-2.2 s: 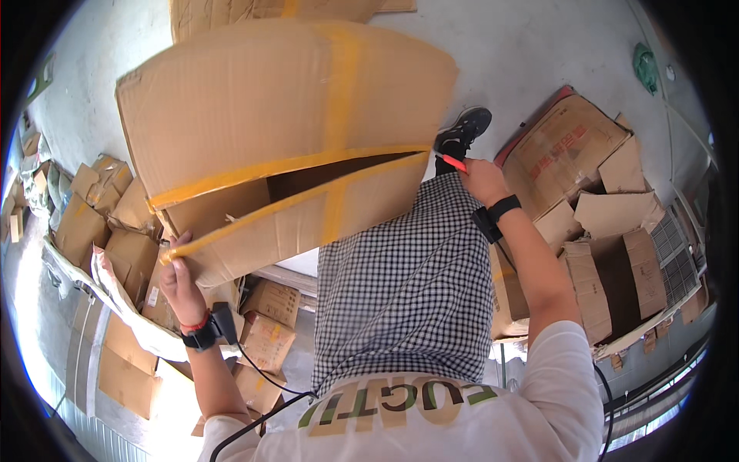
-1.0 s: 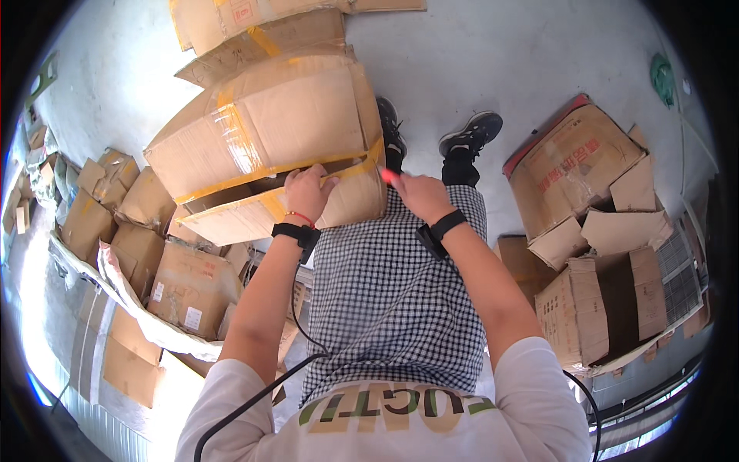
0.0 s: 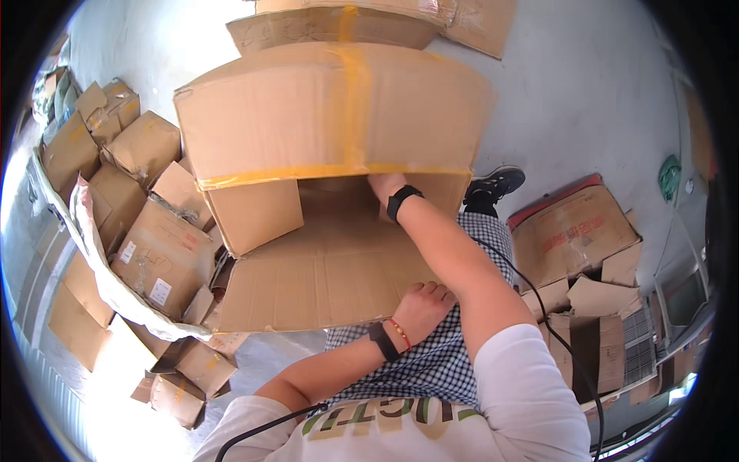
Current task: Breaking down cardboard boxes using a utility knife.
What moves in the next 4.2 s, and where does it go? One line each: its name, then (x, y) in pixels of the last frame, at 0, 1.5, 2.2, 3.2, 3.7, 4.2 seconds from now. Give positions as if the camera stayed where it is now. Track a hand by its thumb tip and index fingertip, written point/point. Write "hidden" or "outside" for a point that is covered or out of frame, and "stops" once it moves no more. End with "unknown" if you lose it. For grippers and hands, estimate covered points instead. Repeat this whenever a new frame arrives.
cardboard box with yellow tape: (335, 185) (403, 144) (394, 170) (586, 263) hidden hidden
red utility knife: hidden (515, 185) (497, 209) (568, 329) hidden hidden
left hand: (445, 306)/(445, 300) (286, 123)/(293, 92) (403, 147)/(362, 129) (214, 439)/(177, 435) unknown
right hand: (378, 179)/(375, 168) (509, 204)/(519, 189) (499, 226)/(508, 203) (609, 322)/(605, 311) unknown

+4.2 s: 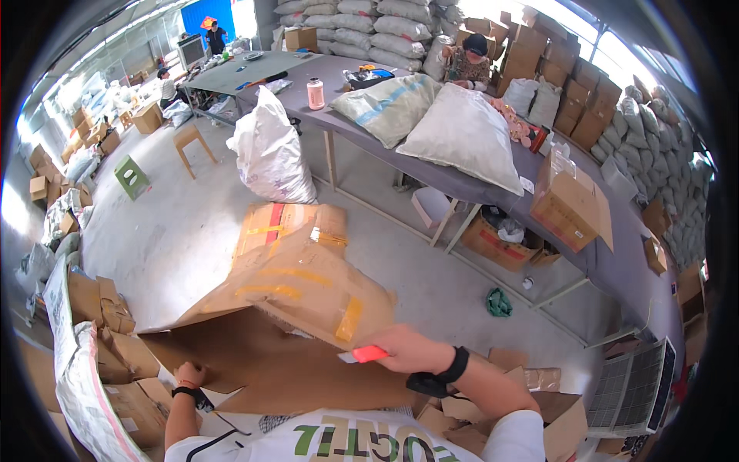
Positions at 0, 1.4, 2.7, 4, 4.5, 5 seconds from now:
cardboard box with yellow tape: (283, 323) (256, 257) (289, 246) (319, 331) (300, 305) (252, 208)
red utility knife: (367, 353) (301, 270) (406, 253) (429, 298) (427, 295) (405, 200)
left hand: (201, 361)/(197, 369) (292, 302)/(293, 297) (188, 191)/(183, 189) (277, 410)/(273, 408) (252, 371)/(244, 355) (189, 208)/(188, 206)
right hand: (379, 357)/(361, 348) (299, 292)/(307, 290) (400, 262)/(396, 275) (411, 313)/(416, 313) (410, 300)/(412, 304) (388, 207)/(387, 206)

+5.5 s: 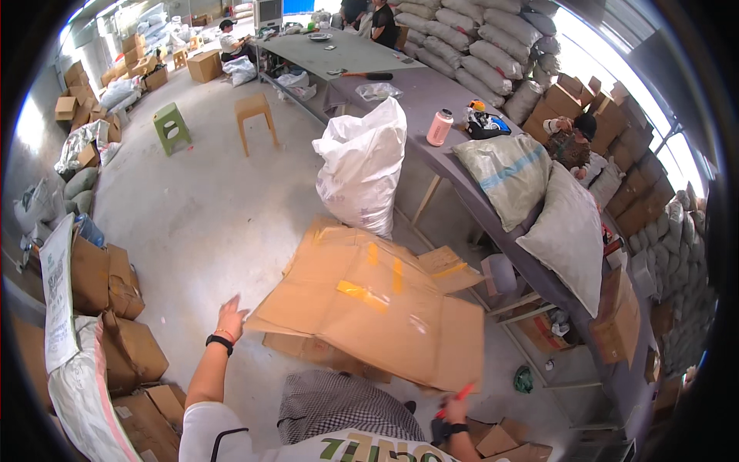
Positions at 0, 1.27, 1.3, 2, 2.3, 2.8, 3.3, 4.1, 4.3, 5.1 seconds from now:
cardboard box with yellow tape: (369, 306) (352, 309) stops
red utility knife: (462, 394) hidden hidden hidden hidden hidden hidden outside outside outside
left hand: (246, 326)/(247, 317) outside/(374, 459) outside/(370, 460) outside outside outside outside (257, 447)/(253, 443) (339, 407)/(339, 398) outside
right hand: (451, 397)/(447, 399) outside outside (456, 454)/(458, 451) (448, 456)/(449, 453) (446, 461)/(447, 460) outside outside outside outside

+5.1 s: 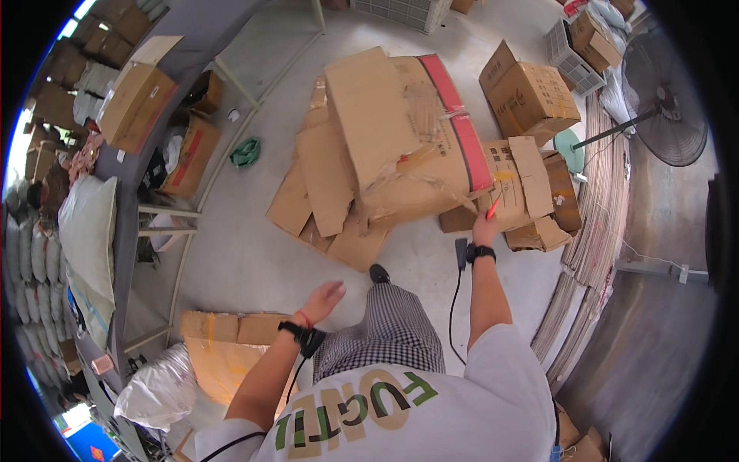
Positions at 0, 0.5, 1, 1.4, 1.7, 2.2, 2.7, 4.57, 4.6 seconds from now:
red utility knife: (492, 210) (471, 173) (351, 238) (381, 174) (391, 190) (324, 146) (231, 146) (235, 147) (237, 144)
cardboard box with red stripe: (404, 139) (383, 118) (275, 155) (258, 185) (264, 188) (238, 193) (216, 206) (222, 208) (223, 208)
left hand: (342, 291)/(340, 285) (353, 213)/(332, 215) (287, 229)/(252, 217) (303, 269)/(278, 261) (328, 282)/(300, 296) (333, 248)/(287, 280) (335, 248)/(292, 280) stops
right hand: (482, 211)/(480, 217) (461, 174)/(462, 180) (345, 242)/(349, 237) (376, 183)/(381, 182) (396, 201)/(396, 190) (332, 153)/(326, 145) (233, 142)/(234, 140) (242, 141)/(243, 141) (244, 139)/(246, 138)

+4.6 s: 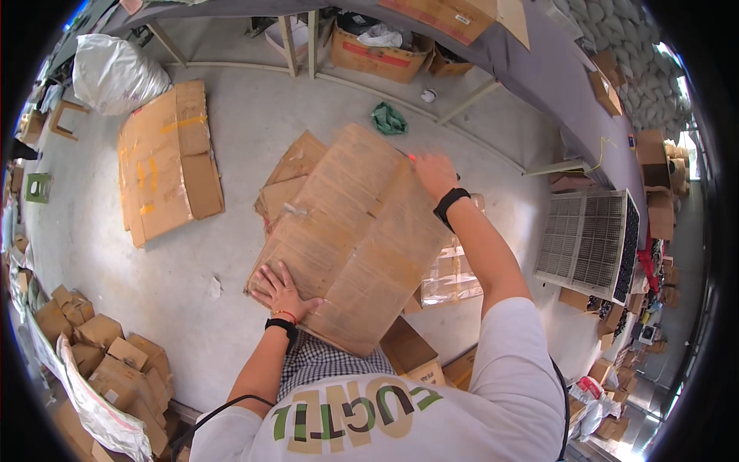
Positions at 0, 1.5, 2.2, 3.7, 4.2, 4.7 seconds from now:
red utility knife: (415, 158) (303, 327) (415, 223) (325, 334) (336, 336) (325, 345)
cardboard box with red stripe: (349, 237) (357, 250) (359, 242) (359, 238) (352, 251) (358, 258)
left hand: (322, 304)/(278, 264) (281, 303)/(260, 252) (279, 308)/(261, 256) (284, 308)/(273, 254) (287, 310)/(286, 256) (290, 314)/(286, 259)
right hand: (423, 168)/(423, 168) (305, 339)/(312, 330) (415, 232)/(416, 228) (328, 341)/(325, 332) (346, 342)/(339, 340) (328, 353)/(325, 352)

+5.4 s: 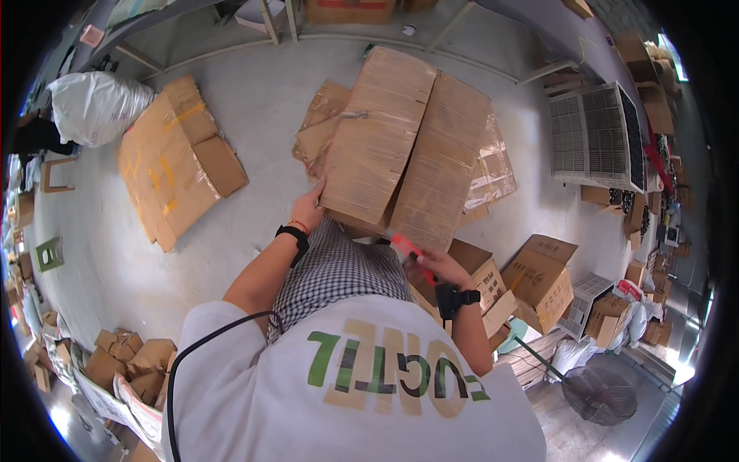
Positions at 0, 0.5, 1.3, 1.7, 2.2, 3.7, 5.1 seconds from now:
red utility knife: (410, 249) (436, 156) (531, 217) (491, 220) (494, 221) (445, 158) (503, 91)
cardboard box with red stripe: (406, 150) (410, 161) (432, 168) (429, 162) (430, 174) (432, 198) (373, 306)
left hand: (321, 208)/(323, 178) (321, 229)/(321, 210) (400, 204)/(388, 200) (407, 198)/(391, 180) (411, 203)/(399, 180) (418, 321)/(419, 315) (317, 391)/(316, 388)
right hand: (419, 254)/(411, 251) (432, 174)/(449, 162) (517, 221)/(530, 226) (489, 225)/(496, 231) (489, 226)/(491, 223) (435, 150)/(428, 151) (474, 99)/(468, 106)

